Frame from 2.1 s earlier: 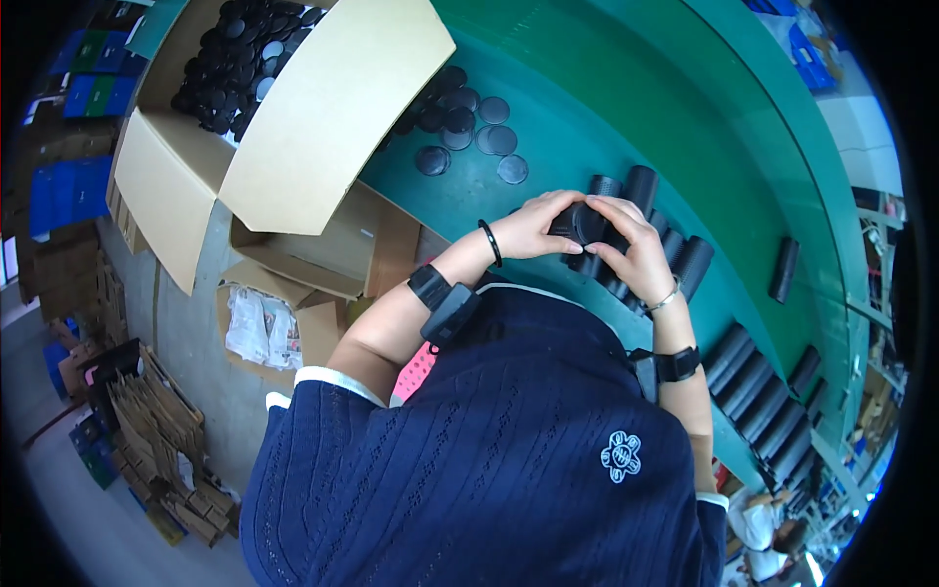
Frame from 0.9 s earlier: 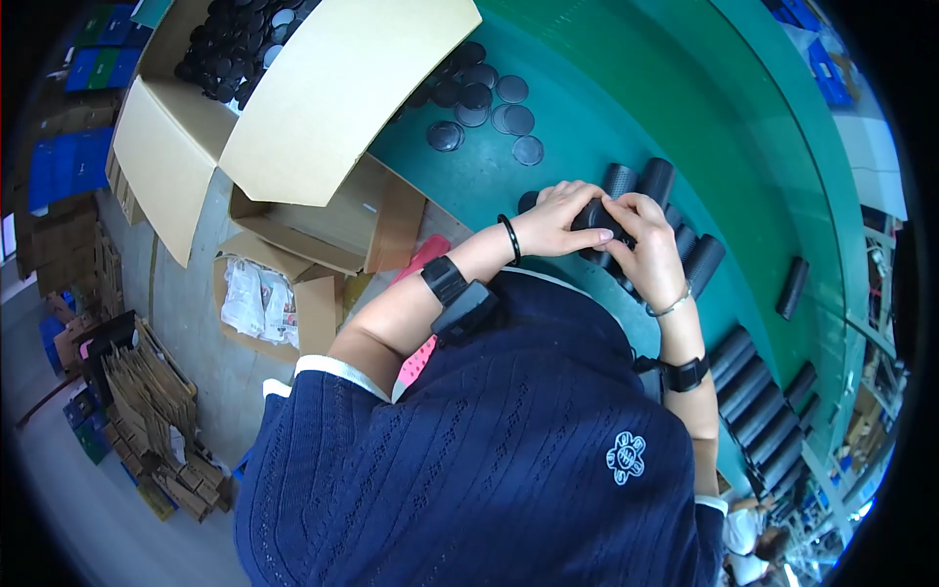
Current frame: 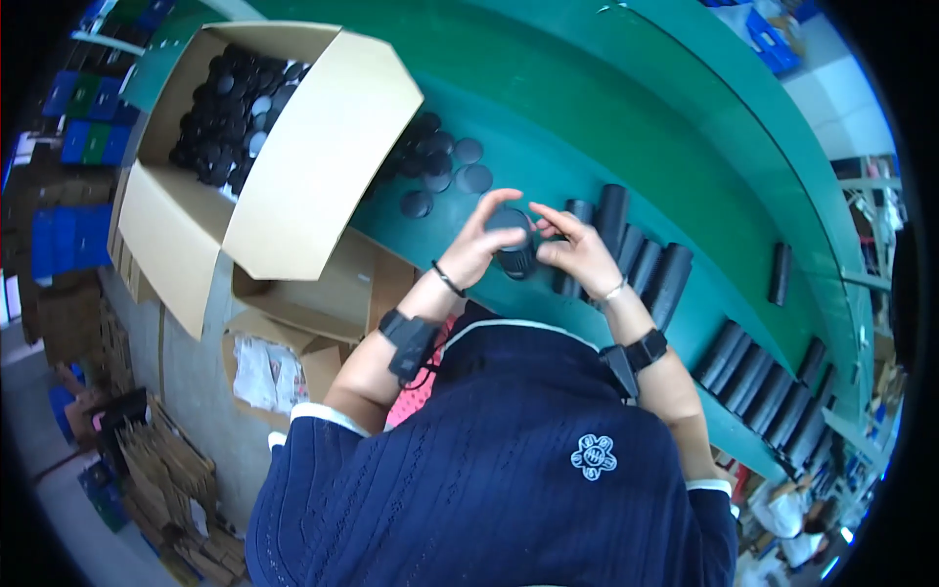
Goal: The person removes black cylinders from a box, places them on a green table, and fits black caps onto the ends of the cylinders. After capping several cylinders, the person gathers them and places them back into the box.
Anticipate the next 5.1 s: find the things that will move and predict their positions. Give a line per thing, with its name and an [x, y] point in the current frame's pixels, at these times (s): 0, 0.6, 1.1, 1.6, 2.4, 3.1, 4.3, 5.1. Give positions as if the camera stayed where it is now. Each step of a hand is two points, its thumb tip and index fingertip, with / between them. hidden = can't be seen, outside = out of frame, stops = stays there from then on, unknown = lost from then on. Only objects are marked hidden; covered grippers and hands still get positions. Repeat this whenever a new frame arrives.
black cylinder: [512, 242] [776, 252] stops
black cylinder: [610, 223] [598, 229] [601, 246] [544, 252] [528, 239] [600, 222] [766, 243] [766, 243]
left hand: [520, 233]/[526, 197] [623, 213]/[600, 167] [598, 275]/[603, 222] [543, 266]/[542, 228] [523, 222]/[520, 196] [614, 249]/[601, 191] [591, 262]/[585, 210] [585, 265]/[584, 213]
right hand: [537, 262]/[536, 215] [733, 252]/[746, 252] [710, 217]/[716, 201] [564, 246]/[557, 240] [563, 228]/[545, 214] [562, 262]/[566, 217] [601, 236]/[596, 215] [580, 261]/[588, 217]

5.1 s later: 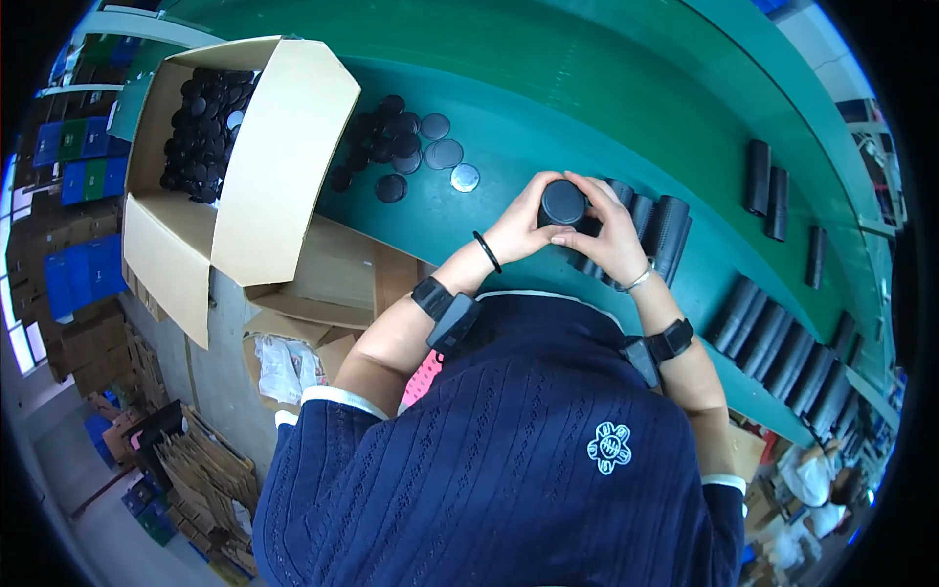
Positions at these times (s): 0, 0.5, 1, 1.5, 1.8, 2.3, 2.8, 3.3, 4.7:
black cylinder: [562, 205] [549, 208] [547, 211] [521, 206] [522, 211] [535, 193] [706, 142] [742, 148] [742, 148]
black cylinder: [590, 235] [590, 235] [590, 235] [590, 235] [590, 235] [590, 235] [606, 231] [583, 202] [694, 101]
left hand: [572, 234]/[564, 179] [560, 234]/[554, 180] [558, 223]/[551, 184] [520, 176]/[535, 175] [546, 235]/[537, 181] [531, 173]/[534, 153] [621, 227]/[601, 173] [579, 232]/[579, 186] [564, 182]/[571, 176]
right hand: [563, 232]/[568, 182] [571, 218]/[569, 184] [572, 201]/[571, 200] [554, 200]/[543, 178] [559, 203]/[545, 184] [547, 237]/[555, 175] [695, 147]/[715, 139] [597, 190]/[590, 186] [660, 229]/[698, 197]

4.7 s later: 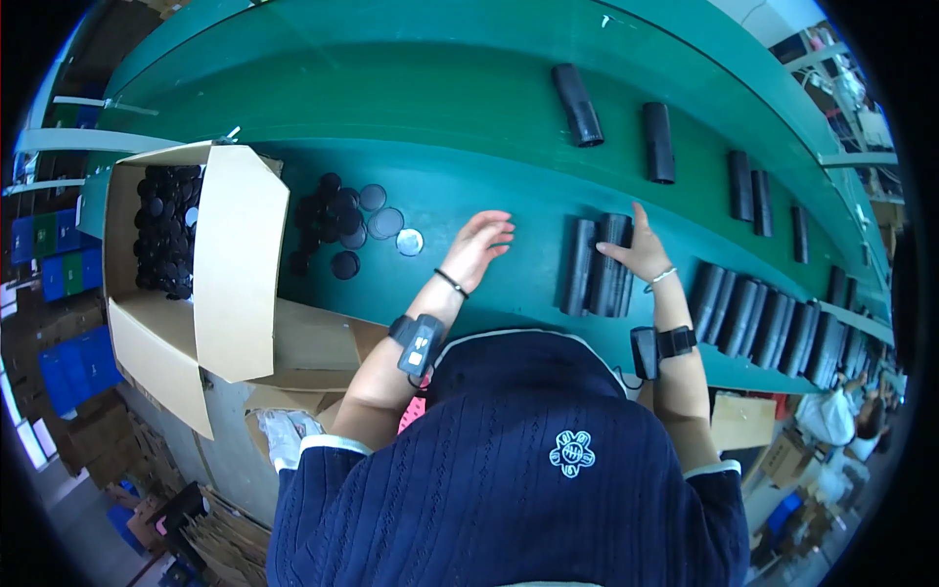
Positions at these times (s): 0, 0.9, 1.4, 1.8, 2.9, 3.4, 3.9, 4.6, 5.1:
black cylinder: [609, 264] [504, 264] [499, 278] [478, 303] [480, 294] [472, 297] [476, 300] [474, 266] [585, 96]
left hand: [500, 226]/[507, 217] [519, 266]/[515, 223] [524, 274]/[506, 225] [514, 284]/[513, 246] [512, 298]/[491, 244] [506, 299]/[486, 254] [509, 287]/[492, 241] [450, 217]/[466, 198] [466, 227]/[473, 220]
right hand: [606, 243]/[639, 200] [527, 252]/[517, 228] [532, 249]/[522, 226] [525, 265]/[516, 244] [497, 301]/[492, 243] [497, 304]/[488, 246] [509, 285]/[502, 238] [502, 300]/[499, 227] [581, 129]/[598, 98]

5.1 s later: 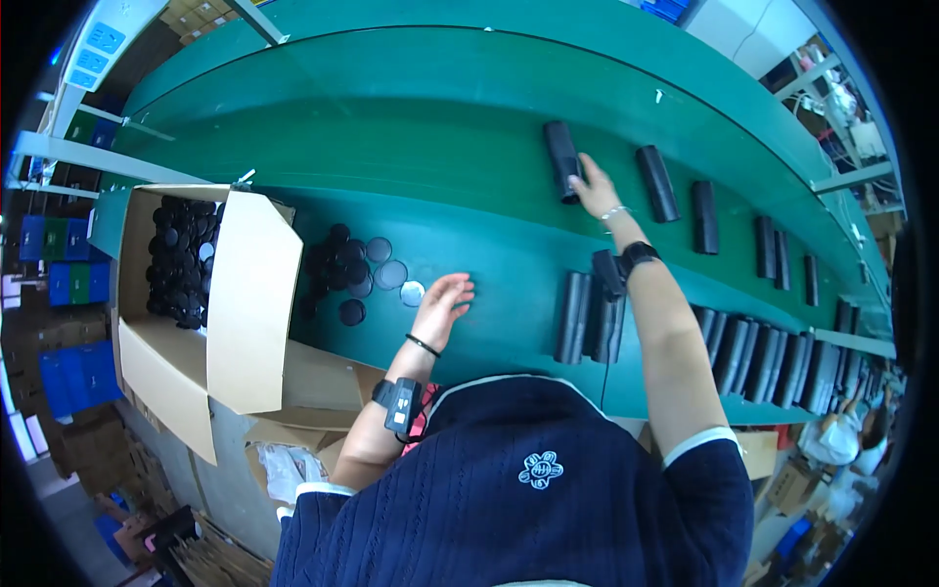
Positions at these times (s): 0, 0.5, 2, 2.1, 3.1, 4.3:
black cylinder: [657, 183] [637, 190] [530, 289] [530, 289] [528, 312] [535, 287]
black cylinder: [563, 161] [643, 247] stops
black cylinder: [572, 317] [572, 317] [488, 331] [488, 331] [507, 350] [492, 328]
left hand: [460, 283]/[466, 276] [573, 298]/[549, 273] [500, 349]/[507, 283] [501, 348]/[507, 281] [513, 377]/[525, 325] [509, 327]/[489, 291]
right hand: [569, 181]/[585, 149] [626, 209]/[654, 189] [516, 305]/[511, 264] [516, 306]/[511, 265] [538, 326]/[531, 276] [545, 296]/[553, 249]

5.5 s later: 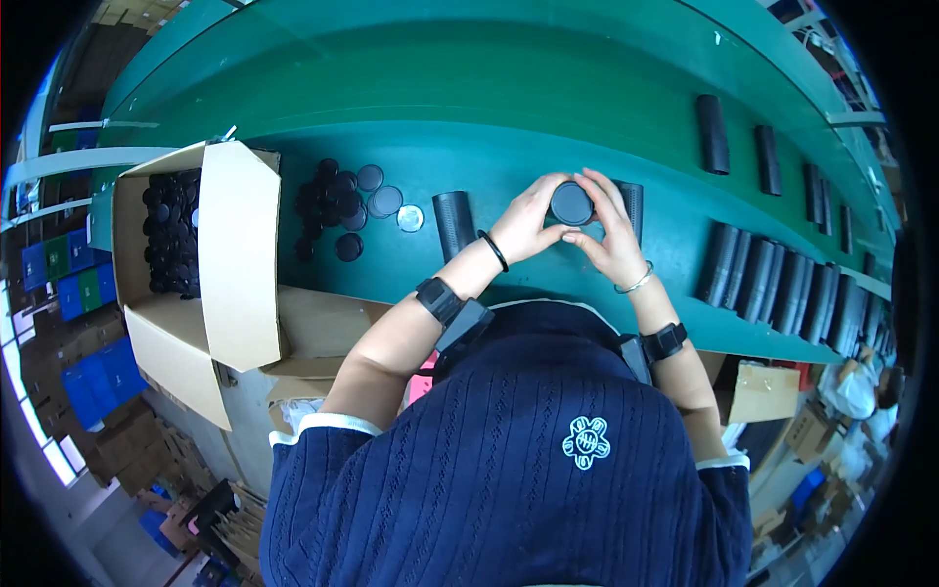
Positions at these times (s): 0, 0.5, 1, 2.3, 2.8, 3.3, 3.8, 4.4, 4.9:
black cylinder: [571, 204] [567, 201] [571, 203] [577, 204] [573, 169] [672, 99] [720, 120] stops
black cylinder: [455, 230] [455, 230] [455, 230] [455, 230] [455, 230] [509, 198] [520, 216] [540, 125] [604, 66]
left hand: [571, 230]/[570, 177] [574, 223]/[564, 177] [575, 226]/[568, 177] [584, 229]/[577, 179] [548, 186]/[513, 132] [520, 224]/[512, 175] [546, 231]/[539, 192] [465, 149]/[474, 141] [488, 189]/[493, 183]
right hand: [569, 231]/[581, 178] [571, 236]/[587, 168] [574, 228]/[578, 174] [584, 213]/[586, 181] [568, 206]/[586, 154] [663, 122]/[685, 106] [552, 205]/[544, 197] [544, 171]/[561, 126] [633, 166]/[654, 150]

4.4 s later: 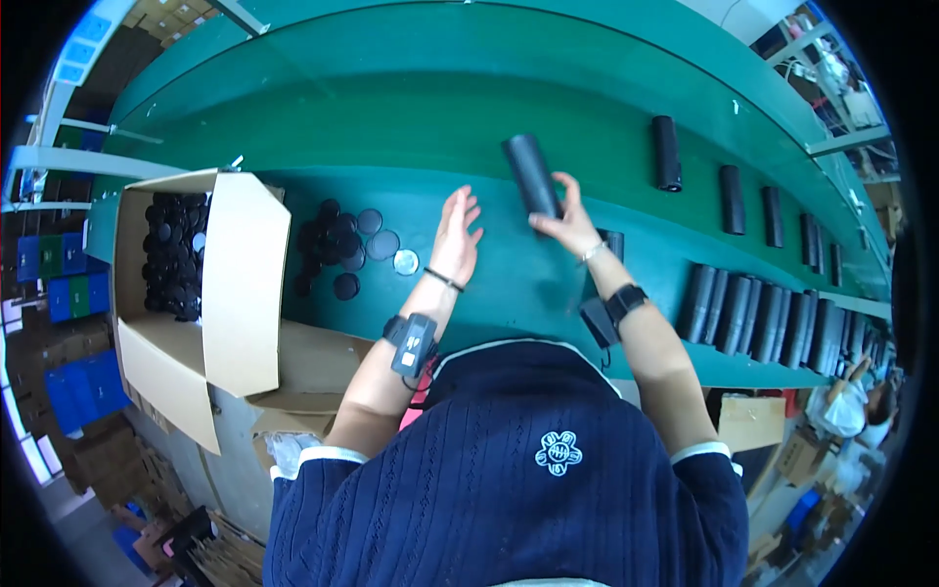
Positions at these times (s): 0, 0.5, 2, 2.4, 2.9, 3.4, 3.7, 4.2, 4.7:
black cylinder: [533, 181] [590, 126] stops
black cylinder: [610, 267] [610, 267] [507, 261] [496, 284] [480, 248] [505, 104] [524, 106] stops
left hand: [463, 199]/[470, 191] [481, 237]/[486, 231] [485, 240]/[493, 223] [497, 275]/[507, 254] [431, 222]/[446, 213] [405, 286]/[410, 278] [465, 269]/[472, 264] [671, 401]/[670, 401] [707, 477]/[704, 479]
right hand: [534, 220]/[551, 178] [617, 214]/[637, 197] [516, 288]/[520, 241] [514, 261]/[502, 253] [497, 285]/[499, 224] [502, 149]/[510, 112] [603, 306]/[602, 291] [613, 479]/[613, 475] [644, 517]/[646, 512]

